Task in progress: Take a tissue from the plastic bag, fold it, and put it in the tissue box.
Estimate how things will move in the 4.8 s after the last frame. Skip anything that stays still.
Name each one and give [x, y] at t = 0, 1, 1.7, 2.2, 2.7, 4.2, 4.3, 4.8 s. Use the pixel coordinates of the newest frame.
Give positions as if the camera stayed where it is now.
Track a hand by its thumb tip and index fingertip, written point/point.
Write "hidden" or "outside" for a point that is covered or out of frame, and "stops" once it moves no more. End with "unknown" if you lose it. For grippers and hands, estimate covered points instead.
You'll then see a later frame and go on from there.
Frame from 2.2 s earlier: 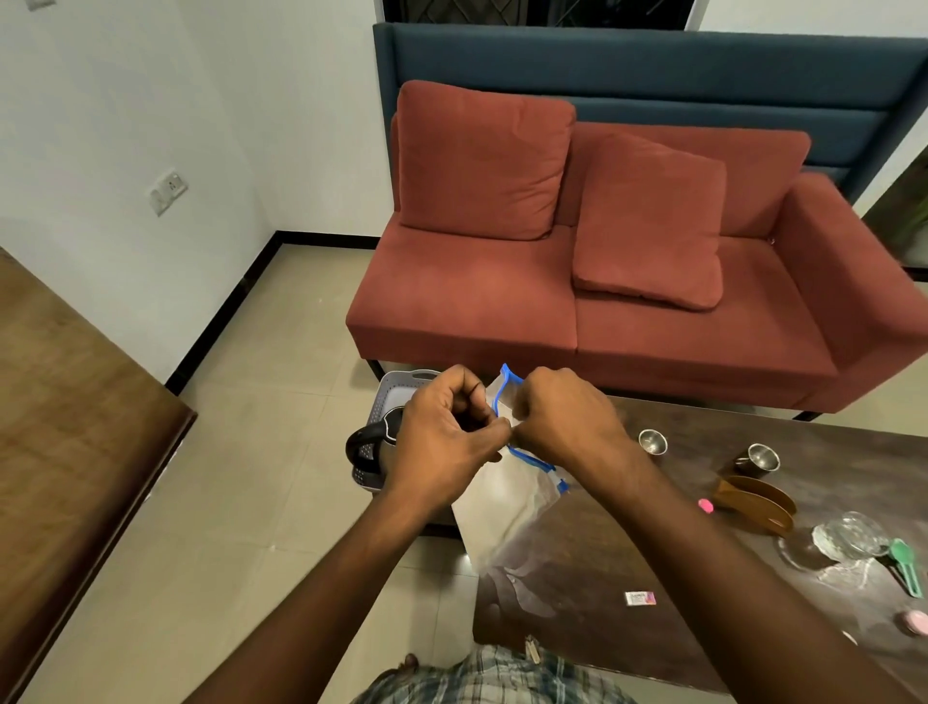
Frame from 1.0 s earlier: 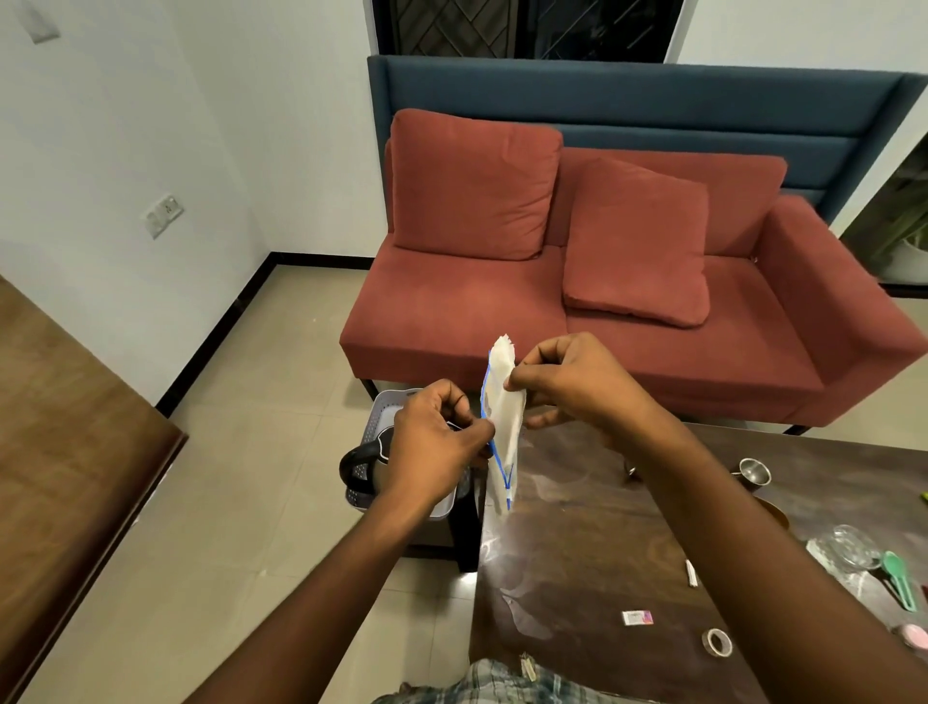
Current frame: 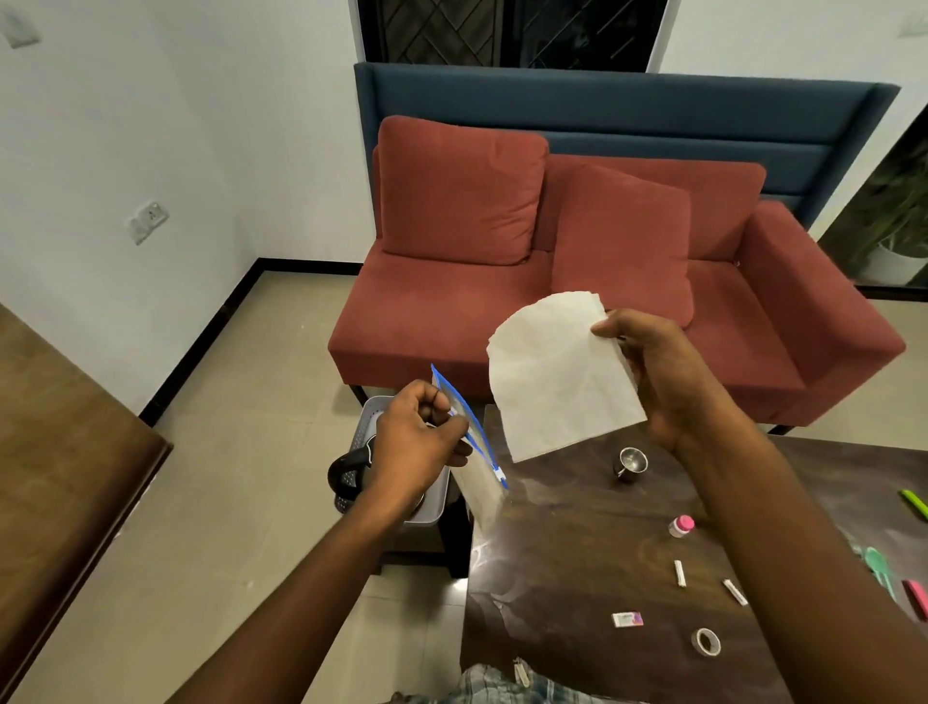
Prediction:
white paper tissue: [563, 375] [591, 468] [625, 492] [629, 484] [620, 458] [689, 480] [713, 509] [715, 495]
clear plastic bag with blue zipper: [477, 464] [522, 577] [531, 602] [520, 607] stops
left hand: [451, 425]/[441, 416] [511, 533]/[517, 533] [539, 533]/[545, 537] [554, 484]/[561, 509] [580, 470]/[579, 470] [603, 484]/[617, 456] [610, 482]/[631, 463] [601, 484]/[612, 448]
right hand: [597, 329]/[573, 336] [622, 439]/[616, 444] [650, 468]/[638, 467] [654, 465]/[647, 464] [660, 435]/[653, 435] [779, 489]/[775, 469] [796, 485]/[803, 483] [817, 470]/[817, 469]

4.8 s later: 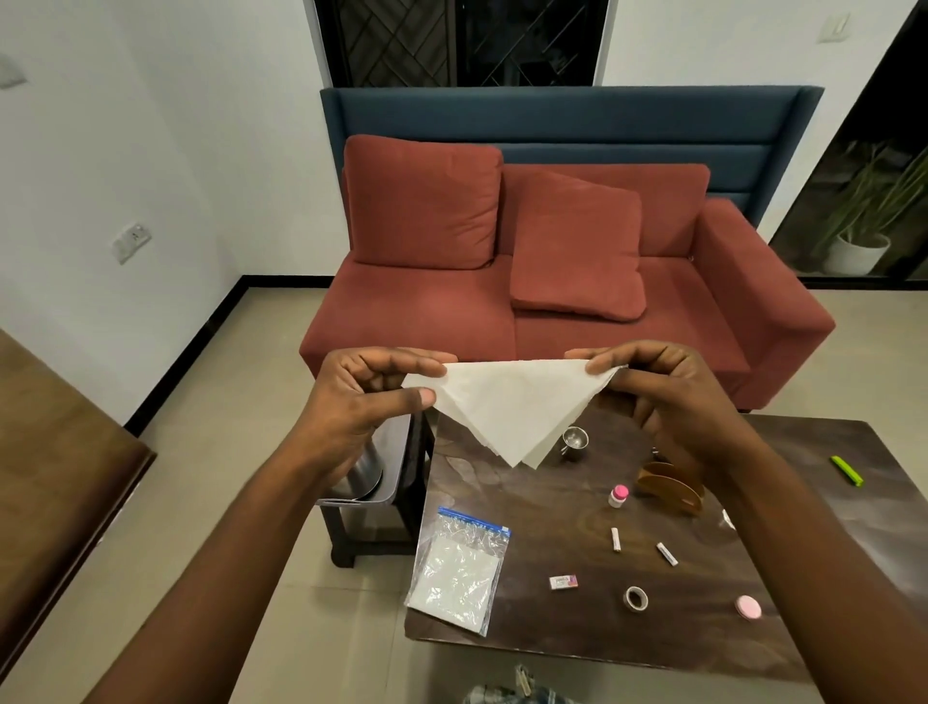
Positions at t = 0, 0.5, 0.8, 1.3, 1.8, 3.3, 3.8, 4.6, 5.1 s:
white paper tissue: [516, 402] [508, 409] [503, 408] [500, 370] [516, 452] [731, 481] [708, 448] [662, 485] [656, 500]
left hand: [427, 398]/[436, 370] [397, 393]/[412, 379] [396, 418]/[406, 384] [397, 391]/[399, 382] [427, 442]/[438, 428] [739, 454]/[741, 436] [712, 415]/[713, 408] [669, 450]/[672, 446] [660, 462]/[664, 459]
right hand: [600, 380]/[591, 376] [587, 388]/[585, 385] [595, 411]/[569, 382] [569, 391]/[561, 391] [553, 493]/[536, 473] [817, 480]/[820, 466] [774, 437]/[765, 427] [718, 470]/[709, 463] [709, 487]/[703, 478]

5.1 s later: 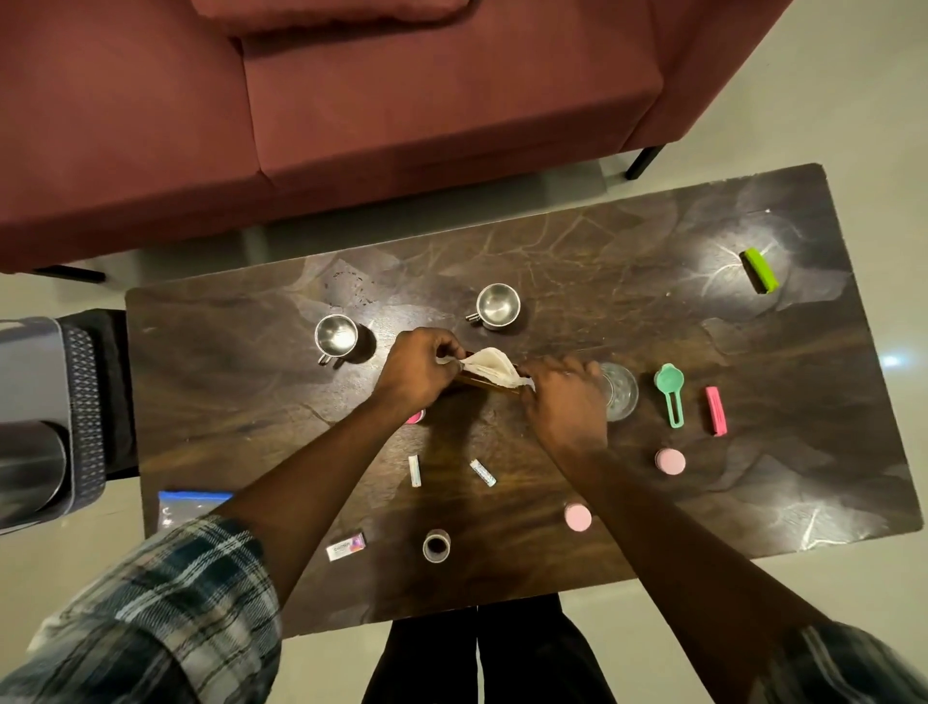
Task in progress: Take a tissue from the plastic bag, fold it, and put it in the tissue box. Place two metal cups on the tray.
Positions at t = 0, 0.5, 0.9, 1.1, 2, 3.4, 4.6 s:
small steel cup: [336, 337] [336, 337] [336, 337] [336, 337] [336, 337] [336, 337] [309, 356]
small steel cup: [497, 306] [497, 306] [497, 306] [497, 306] [497, 306] [497, 306] [456, 298]
left hand: [457, 366]/[463, 360] [455, 372]/[463, 363] [459, 383]/[460, 371] [457, 408]/[457, 396] [403, 545]/[402, 538] [294, 439]/[288, 421] [331, 382]/[292, 337]
right hand: [531, 392]/[525, 375] [530, 388]/[528, 374] [533, 398]/[534, 379] [545, 427]/[544, 415] [507, 541]/[505, 521] [453, 376]/[458, 347] [432, 327]/[453, 276]

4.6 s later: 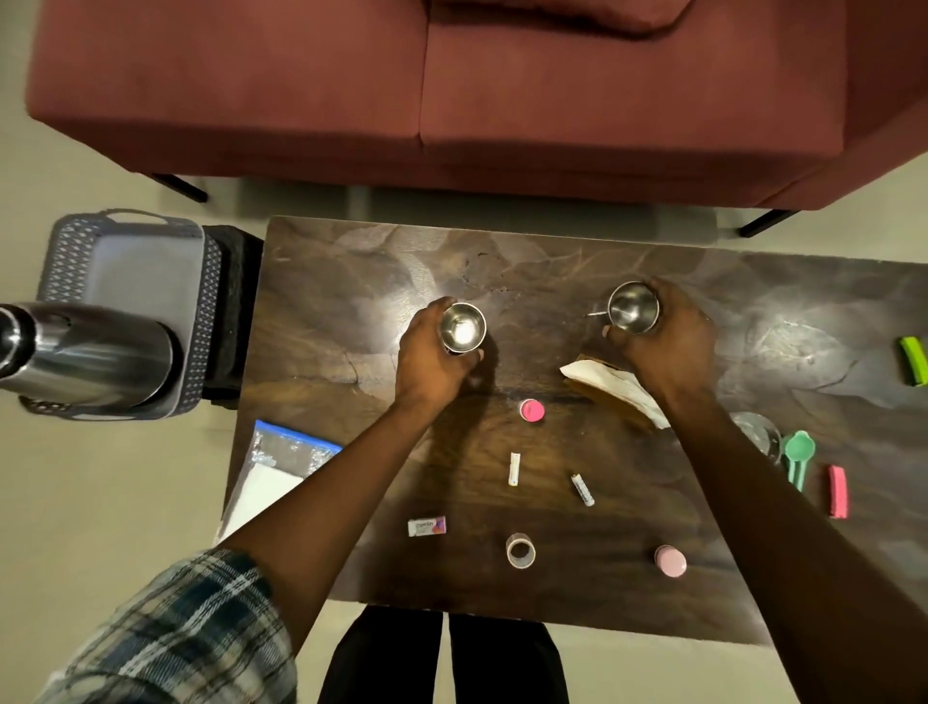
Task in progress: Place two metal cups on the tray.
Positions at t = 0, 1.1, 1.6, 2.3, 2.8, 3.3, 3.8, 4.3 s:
small steel cup: [461, 328] outside outside outside outside [52, 263] [70, 273] [70, 273]
small steel cup: [632, 309] [112, 613] outside outside [62, 247] [121, 272] stops
left hand: [480, 359]/[451, 305] outside outside outside outside [67, 282]/[58, 251] [90, 291]/[73, 265] [88, 292]/[71, 265]
right hand: [604, 332]/[638, 287] [80, 663]/[122, 566] outside outside [50, 277]/[73, 220] [111, 298]/[131, 253] [119, 300]/[137, 259] [113, 306]/[135, 260]

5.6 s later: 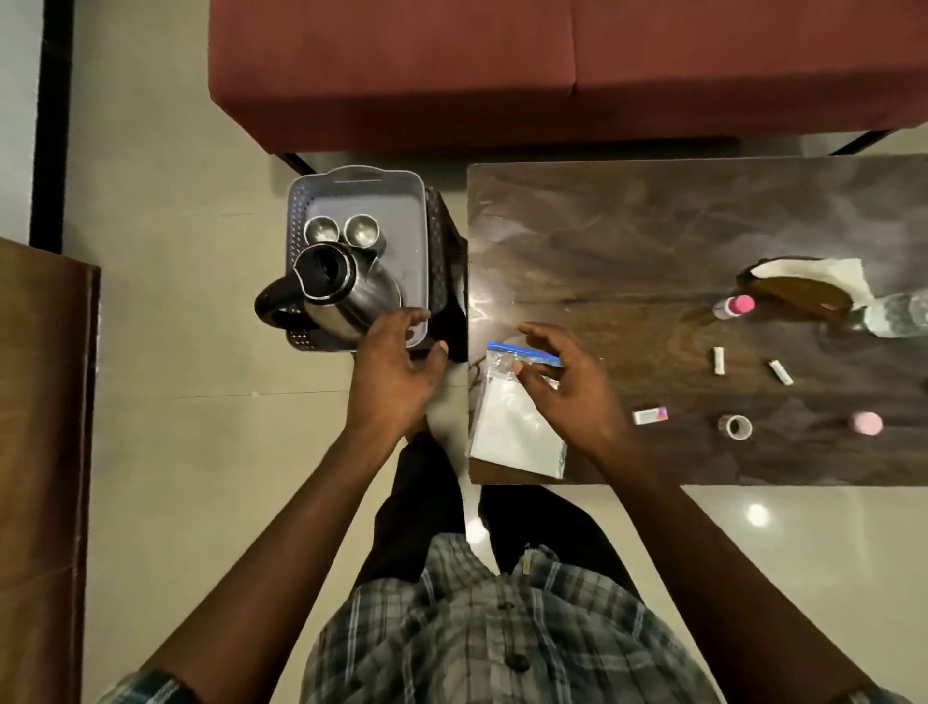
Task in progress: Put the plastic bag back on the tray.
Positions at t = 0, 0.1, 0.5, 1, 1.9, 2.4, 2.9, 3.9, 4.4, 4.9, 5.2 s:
clear plastic bag with blue zipper: [516, 414] [516, 414] [526, 413] [521, 416] [526, 416] [507, 390] [526, 376] [511, 364] [464, 340] [310, 156] [291, 130]
left hand: [442, 345]/[428, 315] [467, 364]/[455, 336] [511, 384]/[501, 359] [507, 373]/[500, 350] [526, 385]/[535, 355] [545, 387]/[549, 371] [523, 368]/[524, 355] [393, 395]/[391, 370] [321, 330]/[335, 321] [165, 111]/[180, 102] [184, 97]/[193, 96]
right hand: [521, 366]/[521, 327] [547, 379]/[547, 339] [584, 387]/[590, 362] [580, 372]/[593, 354] [556, 387]/[553, 378] [558, 389]/[553, 380] [577, 358]/[563, 348] [634, 334]/[624, 309] [594, 294]/[582, 280] [395, 122]/[376, 108] [349, 106]/[336, 95]

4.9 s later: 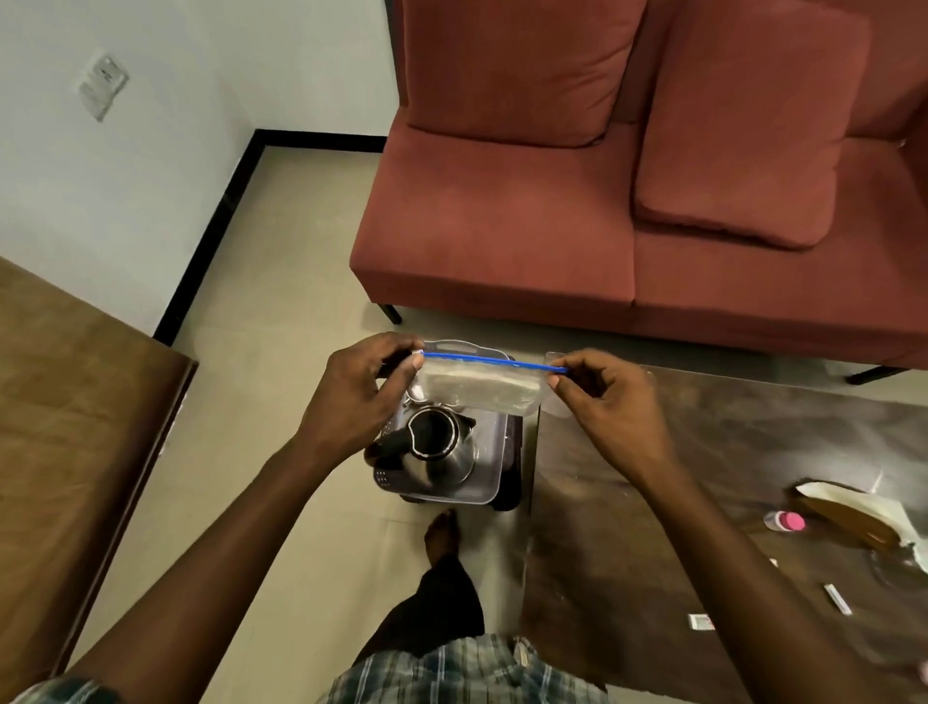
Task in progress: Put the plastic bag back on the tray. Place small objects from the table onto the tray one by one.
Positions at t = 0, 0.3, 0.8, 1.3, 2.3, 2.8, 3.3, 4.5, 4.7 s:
clear plastic bag with blue zipper: [483, 382] [448, 340] [438, 346] [437, 344] [445, 339] stops
left hand: [415, 357]/[422, 350] [391, 317]/[396, 316] [392, 328]/[394, 328] [399, 317]/[403, 314] [406, 319]/[406, 308] [405, 324]/[401, 314] [420, 324]/[417, 315] [668, 619]/[668, 586] [757, 685]/[753, 643]
right hand: [556, 380]/[547, 372] [499, 336]/[494, 330] [476, 343]/[473, 339] [474, 334]/[471, 331] [476, 328]/[494, 296] [473, 331]/[497, 293] [481, 331]/[493, 313] [737, 672]/[733, 634] outside/[809, 702]

